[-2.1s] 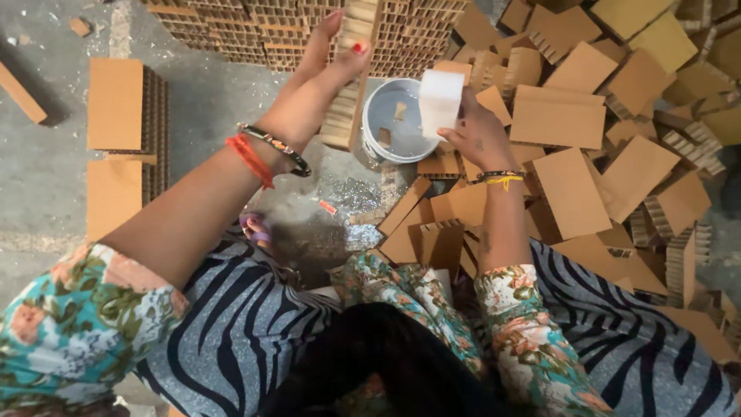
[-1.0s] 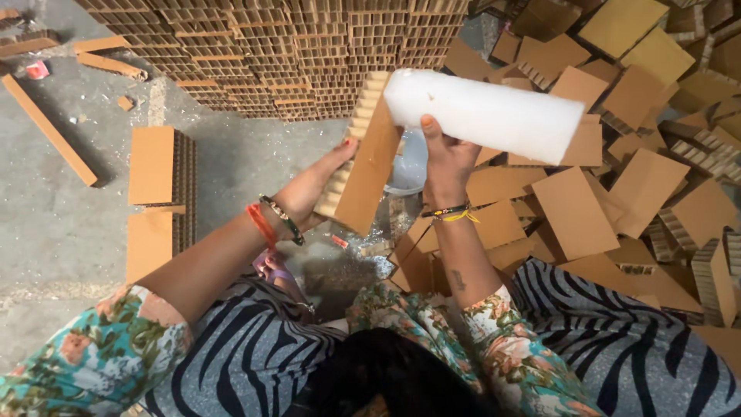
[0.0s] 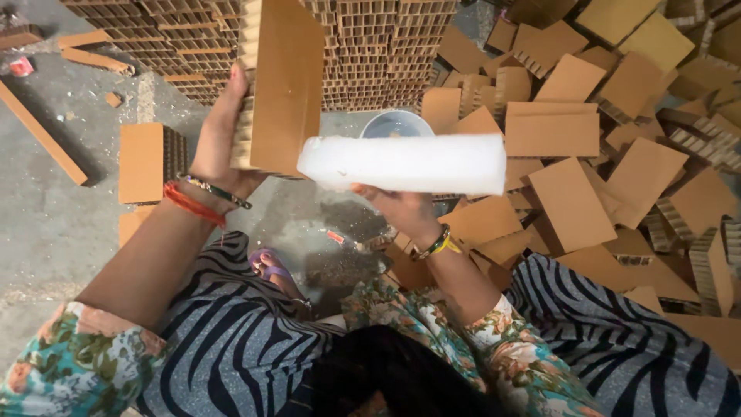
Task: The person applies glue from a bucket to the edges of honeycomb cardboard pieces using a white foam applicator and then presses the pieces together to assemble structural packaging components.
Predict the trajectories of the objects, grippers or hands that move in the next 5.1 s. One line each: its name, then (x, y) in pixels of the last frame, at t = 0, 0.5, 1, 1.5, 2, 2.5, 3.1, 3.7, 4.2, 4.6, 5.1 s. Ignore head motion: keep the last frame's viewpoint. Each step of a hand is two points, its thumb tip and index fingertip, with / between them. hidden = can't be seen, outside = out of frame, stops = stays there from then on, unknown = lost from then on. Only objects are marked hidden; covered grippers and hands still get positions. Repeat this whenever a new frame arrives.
honeycomb cardboard piece: (281, 87) (356, 157) (347, 126) (311, 136) (327, 168) (301, 119) (321, 120) (330, 122) (324, 123) (328, 133) (339, 147)
white foam applicator: (403, 163) (482, 123) (412, 211) (411, 222) (440, 137) (431, 134) (443, 185) (368, 203) (356, 205) stops
honeycomb cardboard piece: (477, 123) (477, 123) (477, 123) (477, 123) (477, 123) (477, 123) (477, 123) (477, 123) (477, 123) (474, 142) (355, 141)
left hand: (238, 68)/(288, 77) (338, 139)/(370, 154) (313, 122)/(348, 146) (286, 109)/(314, 130) (316, 124)/(341, 135) (274, 90)/(313, 107) (302, 101)/(334, 114) (314, 104)/(346, 112) (310, 108)/(335, 105) (318, 122)/(325, 105) (346, 169)/(314, 94)
right hand: (360, 183)/(371, 159) (419, 129)/(435, 113) (380, 188)/(373, 166) (391, 231)/(383, 204) (386, 158)/(397, 136) (401, 178)/(399, 145) (438, 161)/(431, 164) (379, 226)/(369, 198) (466, 171)/(465, 164) (477, 148)/(489, 134) (383, 157)/(405, 114)

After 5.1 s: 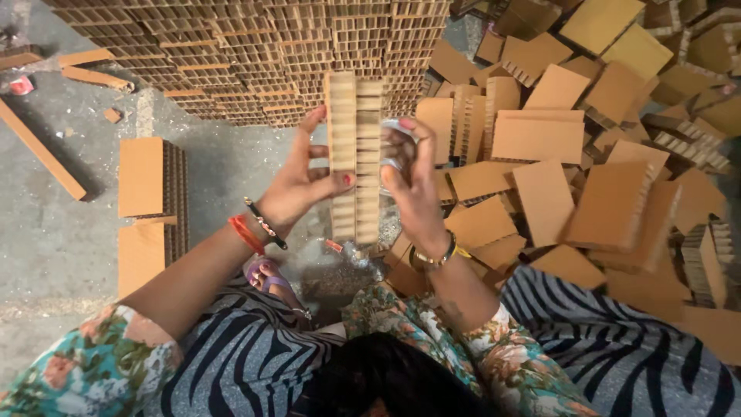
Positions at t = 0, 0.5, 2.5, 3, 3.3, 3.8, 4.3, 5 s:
honeycomb cardboard piece: hidden hidden hidden (445, 198) (445, 198) (445, 198) (427, 217) (354, 167)
left hand: (349, 178)/(317, 104) (353, 200)/(324, 95) unknown
right hand: (385, 166)/(407, 124) (383, 220)/(397, 127) (435, 134)/(439, 102) (486, 97)/(487, 79) (499, 89)/(498, 76) (482, 144)/(483, 134) (439, 170)/(451, 152) (425, 127)/(428, 98)

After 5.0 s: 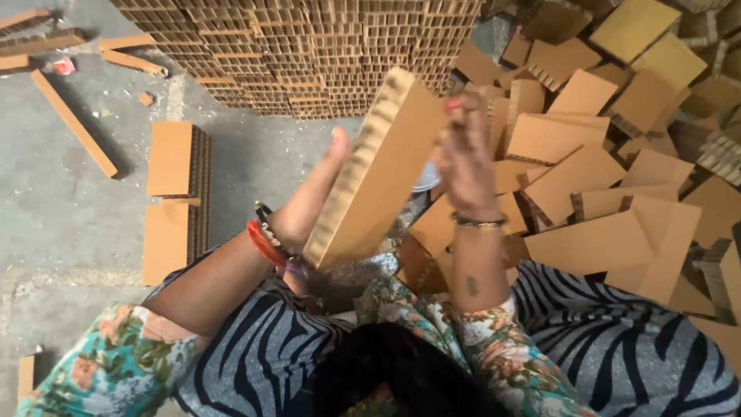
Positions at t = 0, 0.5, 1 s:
white foam applicator: (377, 211) (382, 212) (424, 153)
honeycomb cardboard piece: (376, 171) (372, 166) (330, 136)
left hand: (339, 133)/(399, 147) (371, 211)/(362, 132) (343, 145)/(316, 88)
right hand: (444, 134)/(448, 105) (383, 238)/(376, 191) (409, 178)/(420, 153)

